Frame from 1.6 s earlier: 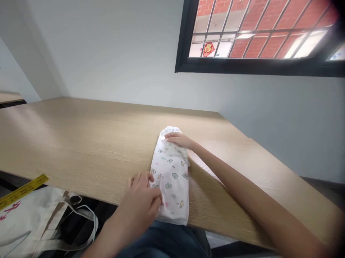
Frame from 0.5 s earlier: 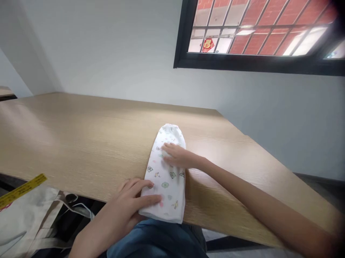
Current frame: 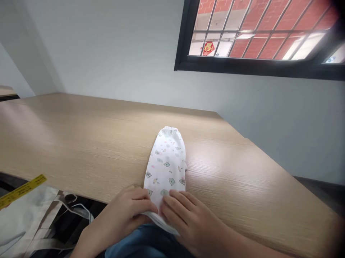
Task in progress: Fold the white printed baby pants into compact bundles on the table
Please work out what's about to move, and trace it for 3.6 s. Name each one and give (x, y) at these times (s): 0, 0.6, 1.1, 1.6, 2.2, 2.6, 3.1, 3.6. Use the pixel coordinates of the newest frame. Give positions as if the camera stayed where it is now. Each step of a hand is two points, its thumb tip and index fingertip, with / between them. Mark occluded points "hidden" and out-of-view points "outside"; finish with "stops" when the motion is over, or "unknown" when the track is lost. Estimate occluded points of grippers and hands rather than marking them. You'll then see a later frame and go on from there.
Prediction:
white printed baby pants: (166, 176) (169, 187) (168, 169) (167, 170) (167, 188) (172, 174) stops
left hand: (152, 216)/(158, 217) (164, 158)/(169, 152) (164, 142)/(169, 138) (166, 146)/(172, 141) (149, 235)/(166, 185) (157, 166)/(161, 168) (164, 162)/(167, 149) (157, 160)/(157, 160)
right hand: (171, 227)/(161, 211) (182, 168)/(181, 171) (179, 147)/(174, 144) (164, 257)/(139, 204) (190, 238)/(172, 187) (185, 178)/(181, 181) (185, 176)/(175, 159) (200, 181)/(197, 175)

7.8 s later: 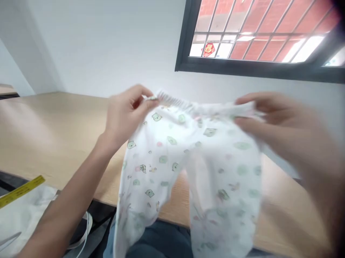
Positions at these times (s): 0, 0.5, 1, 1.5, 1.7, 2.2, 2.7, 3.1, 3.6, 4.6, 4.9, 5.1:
white printed baby pants: (186, 147) (171, 147) (168, 151) (161, 155) (162, 152) (170, 146) (170, 145) (170, 146) (143, 171) (173, 180) (174, 172) (174, 177)
left hand: (158, 102)/(154, 105) (158, 128)/(156, 127) (153, 151)/(159, 150) (147, 245)/(158, 198) (160, 187)/(165, 179) (217, 178)/(217, 169) (260, 244)/(249, 235) (233, 213)/(234, 218) (118, 192)/(128, 183) (180, 160)/(180, 153) (189, 228)/(192, 195) (179, 241)/(184, 219)
right hand: (238, 119)/(235, 105) (187, 135)/(185, 129) (156, 141)/(149, 141) (146, 136)/(145, 134) (153, 136)/(150, 134) (179, 145)/(173, 139) (189, 140)/(185, 135) (190, 137)/(185, 136) (151, 128)/(149, 129) (167, 143)/(159, 143) (165, 137)/(161, 134) (165, 136)/(160, 133)

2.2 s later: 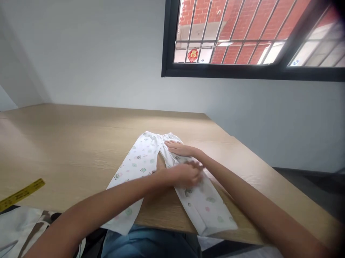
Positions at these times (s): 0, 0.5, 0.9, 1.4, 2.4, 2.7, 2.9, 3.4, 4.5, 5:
white printed baby pants: (159, 149) (160, 149) (158, 149) (133, 178) (164, 183) (164, 175) (164, 180) (162, 180) (159, 189) (164, 172)
left hand: (204, 177)/(204, 167) (244, 236)/(234, 229) (217, 209)/(219, 213) (104, 202)/(117, 192) (169, 162)/(170, 156) (178, 230)/(180, 197) (168, 245)/(173, 222) (153, 223)/(168, 221) (148, 186)/(155, 183) (153, 144)/(155, 142)
right hand: (168, 148)/(163, 142) (178, 141)/(175, 137) (178, 139)/(174, 138) (139, 133)/(138, 135) (157, 147)/(149, 148) (155, 141)/(151, 138) (155, 140)/(150, 137) (166, 183)/(158, 170) (173, 199)/(168, 191) (174, 146)/(172, 146)

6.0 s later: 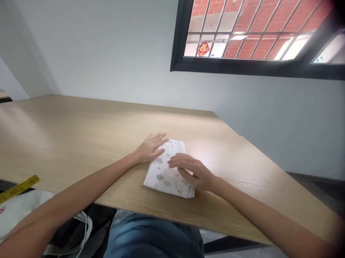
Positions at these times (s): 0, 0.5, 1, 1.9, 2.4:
white printed baby pants: (168, 171) (170, 196) (169, 198) (166, 161) (167, 162)
left hand: (165, 151)/(170, 142) (146, 223)/(165, 190) (147, 222)/(166, 188) (156, 154)/(153, 138) (153, 151)/(157, 151)
right hand: (178, 172)/(168, 172) (201, 253)/(175, 187) (201, 252)/(172, 187) (175, 161)/(175, 145) (189, 157)/(185, 160)

